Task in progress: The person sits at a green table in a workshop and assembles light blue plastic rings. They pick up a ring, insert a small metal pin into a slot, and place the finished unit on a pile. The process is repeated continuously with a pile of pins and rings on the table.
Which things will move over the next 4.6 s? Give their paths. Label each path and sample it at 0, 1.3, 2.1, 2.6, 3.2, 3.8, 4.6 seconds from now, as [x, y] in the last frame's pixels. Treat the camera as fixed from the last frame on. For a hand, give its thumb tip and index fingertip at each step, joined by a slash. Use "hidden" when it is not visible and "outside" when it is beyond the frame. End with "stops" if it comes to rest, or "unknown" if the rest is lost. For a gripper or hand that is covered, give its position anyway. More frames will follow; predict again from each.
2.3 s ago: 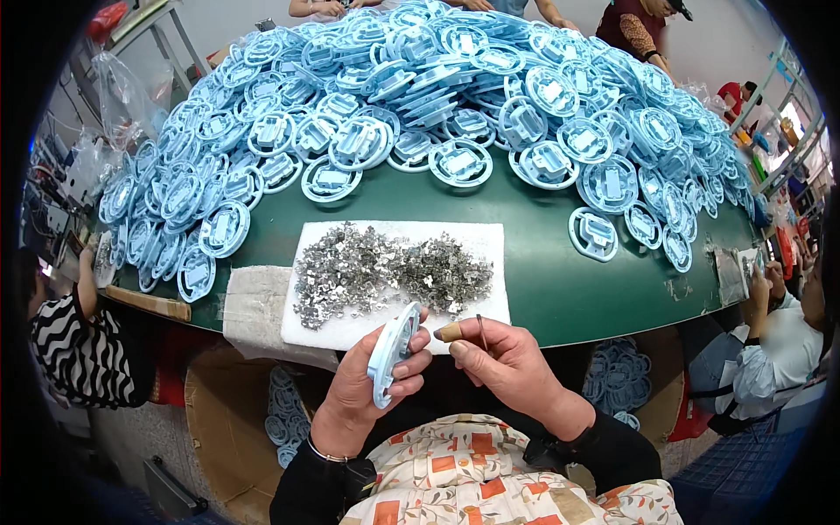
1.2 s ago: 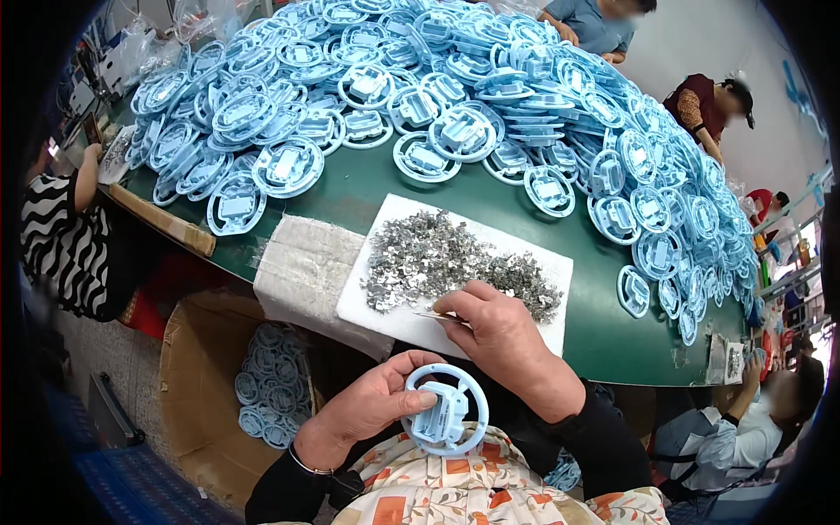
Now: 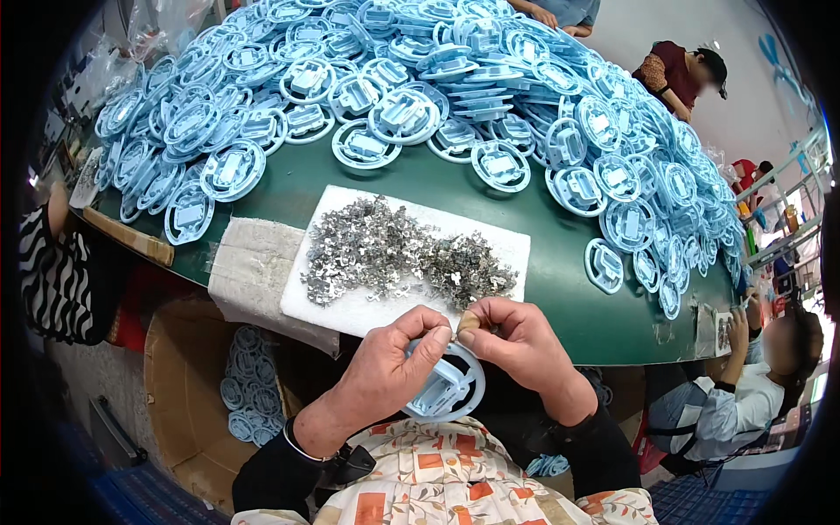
light blue plastic ring: [442, 382] [441, 361] [441, 362] [442, 362] [444, 363] [443, 363] [455, 374]
thin metal pick tool: [491, 323] [449, 343] [465, 347] [469, 343] hidden hidden hidden
right hand: [464, 337]/[464, 336] [461, 352]/[462, 340] [458, 354]/[464, 343] [465, 352]/[468, 343] [487, 368]/[465, 335] [493, 376]/[466, 341] [489, 353]/[482, 338]

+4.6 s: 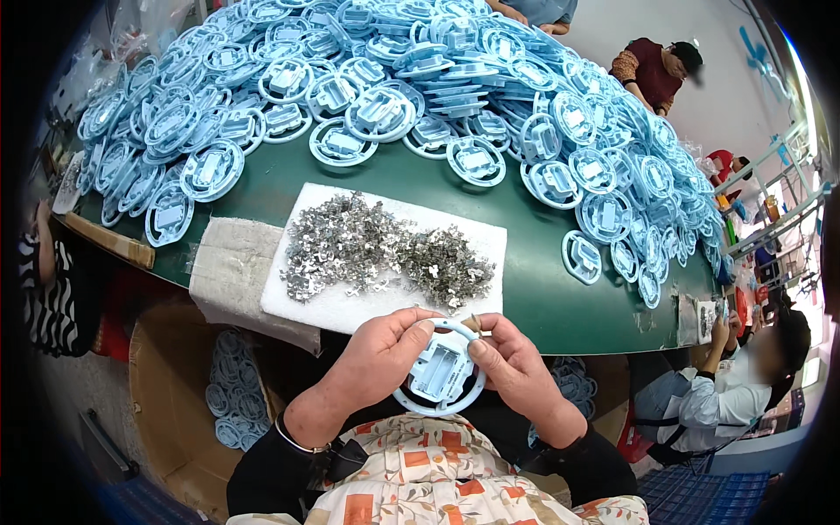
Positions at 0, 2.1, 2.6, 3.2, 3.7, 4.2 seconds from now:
light blue plastic ring: [381, 113] [381, 113] [367, 98] [389, 217] [447, 385] [395, 401]
thin metal pick tool: hidden [538, 293] hidden hidden hidden [378, 282]
left hand: [428, 329]/[444, 325] [274, 224]/[274, 210] [314, 127]/[315, 126] [347, 192]/[370, 196] [433, 358]/[451, 354] [400, 373]/[415, 371]
right hand: [472, 344]/[464, 331] [531, 300]/[514, 304] [533, 300]/[514, 306] [530, 293]/[521, 278] [506, 346]/[499, 336] [382, 297]/[389, 287]

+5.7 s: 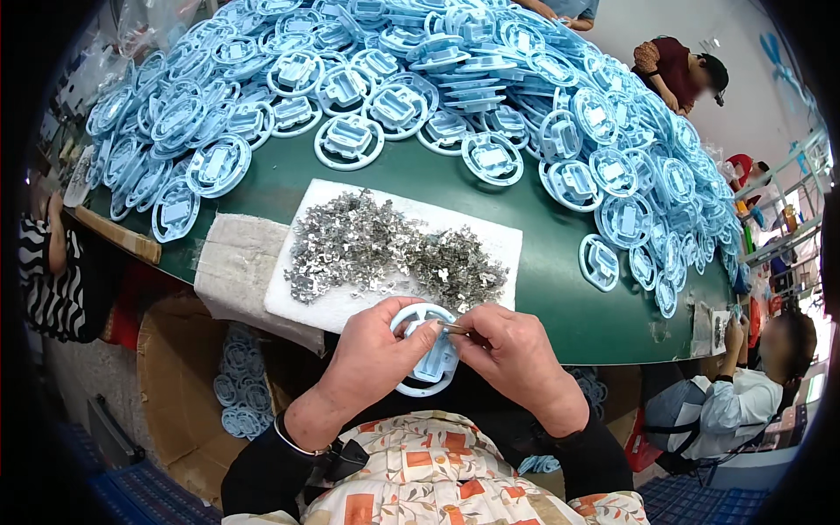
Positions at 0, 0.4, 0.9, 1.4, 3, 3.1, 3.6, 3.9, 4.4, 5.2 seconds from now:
light blue plastic ring: [423, 349] [423, 349] [424, 349] [438, 355] [462, 392] [446, 392] [436, 398] [448, 385] [460, 384] [454, 361]
thin metal pick tool: [458, 331] hidden hidden hidden hidden hidden [473, 333] [489, 338] [524, 324] [491, 355]
left hand: [430, 325]/[427, 312] [418, 316]/[420, 312] [419, 315]/[421, 311] [423, 318]/[436, 306] [463, 376]/[462, 370] [447, 370]/[448, 369] [447, 363]/[447, 362] [465, 343]/[461, 340] [475, 349]/[474, 344] [444, 325]/[453, 310]
right hand: [456, 341]/[463, 333] [478, 351]/[464, 320] [483, 357]/[450, 325] [478, 333]/[470, 326] [505, 371]/[501, 363] [502, 343]/[502, 326] [477, 328]/[470, 316] [479, 343]/[481, 333] [497, 343]/[494, 341] [487, 359]/[492, 356]

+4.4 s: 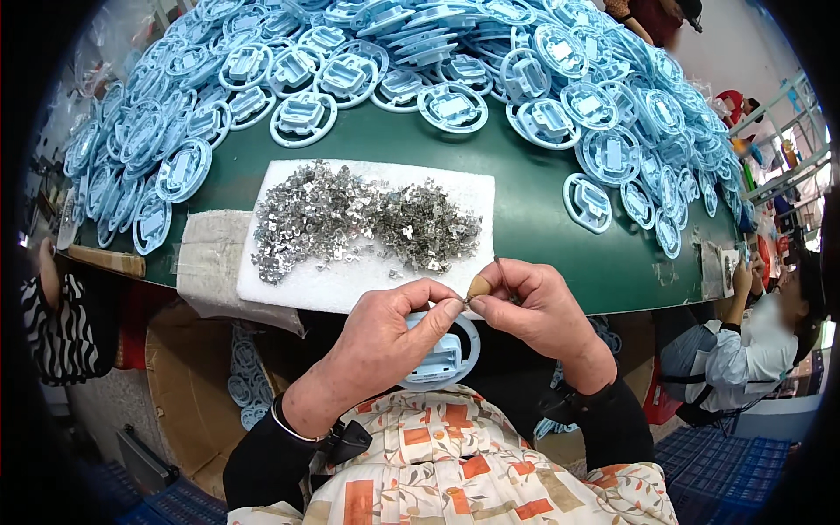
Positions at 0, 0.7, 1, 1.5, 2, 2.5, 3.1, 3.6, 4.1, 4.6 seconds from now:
light blue plastic ring: [437, 350] [431, 326] [429, 327] [431, 327] [431, 327] [442, 352] [384, 330] [395, 380] [355, 372] [340, 370]
thin metal pick tool: [504, 277] [474, 316] [469, 313] [459, 306] [506, 303] [511, 302] hidden hidden [331, 269] [313, 272]
left hand: [452, 310]/[454, 305] [416, 288]/[428, 271] [418, 289]/[425, 272] [420, 287]/[427, 271] [413, 287]/[427, 271] [443, 340]/[457, 293] [374, 291]/[425, 291] [377, 358]/[397, 319] [340, 361]/[353, 323] [331, 363]/[346, 332]
right hand: [476, 301]/[474, 299] [471, 320]/[476, 317] [467, 320]/[477, 316] [465, 319]/[476, 311] [472, 304]/[484, 290] [469, 320]/[462, 322] [419, 313]/[425, 271] [422, 317]/[416, 290] [331, 278]/[328, 267] [318, 279]/[314, 263]

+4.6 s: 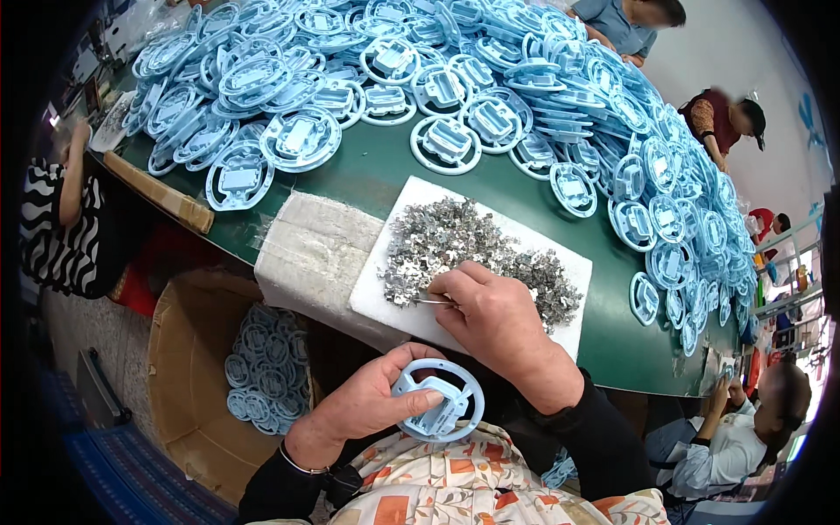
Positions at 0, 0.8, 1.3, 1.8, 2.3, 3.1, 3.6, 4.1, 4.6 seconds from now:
light blue plastic ring: [437, 400] [446, 402] [453, 409] [448, 415] [447, 414] [447, 413] [467, 411] [505, 399] [510, 388]
thin metal pick tool: [437, 302] [456, 308] [503, 303] [492, 327] [479, 326] [463, 329] [498, 349] [566, 340] [553, 374]
left hand: [439, 394]/[444, 364] [450, 381]/[458, 367] [456, 346]/[471, 353] [455, 359]/[465, 375] [454, 355]/[463, 375] [453, 354]/[464, 375] [480, 349]/[486, 361] [513, 346]/[515, 358] [514, 360]/[528, 347]
right hand: [439, 310]/[443, 295] [458, 313]/[456, 301] [481, 323]/[477, 312] [497, 330]/[495, 316] [489, 333]/[491, 323] [480, 333]/[476, 324] [502, 357]/[502, 344] [535, 342]/[533, 346] [543, 380]/[550, 374]

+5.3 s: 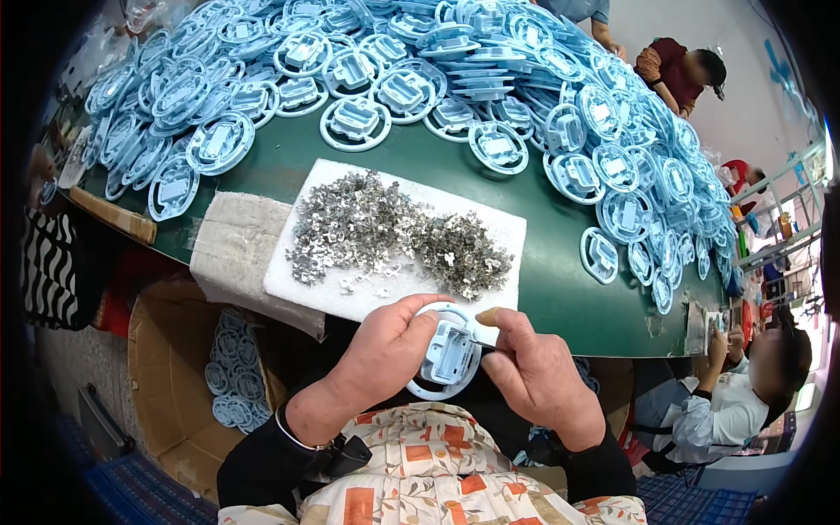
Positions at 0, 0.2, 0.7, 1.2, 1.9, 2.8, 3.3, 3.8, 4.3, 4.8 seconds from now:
light blue plastic ring: [441, 352] [440, 345] [440, 345] [441, 342] [455, 356] [262, 368] hidden hidden hidden hidden
light blue plastic ring: [499, 147] [499, 147] [499, 147] [499, 147] [499, 147] [499, 147] [499, 147] [519, 187] [490, 315] [442, 375]
thin metal pick tool: [472, 334] [470, 332] hidden hidden [520, 303] [553, 288] [524, 189] [539, 232] [554, 289] [525, 329]
left hand: [431, 317]/[451, 307] [432, 311]/[441, 300] [429, 307]/[440, 301] [428, 309]/[440, 300] [453, 335]/[474, 311] [263, 338]/[318, 343] [203, 364]/[210, 372] [329, 365]/[340, 361] [461, 291]/[475, 279] [433, 350]/[447, 346]
right hand: [486, 359]/[480, 326] [492, 352]/[484, 330] [498, 358]/[469, 324] [489, 350]/[475, 324] [523, 324]/[501, 323] [538, 301]/[517, 299] [523, 206]/[525, 184] [549, 190]/[541, 190] [528, 307]/[514, 308] [504, 346]/[499, 336]

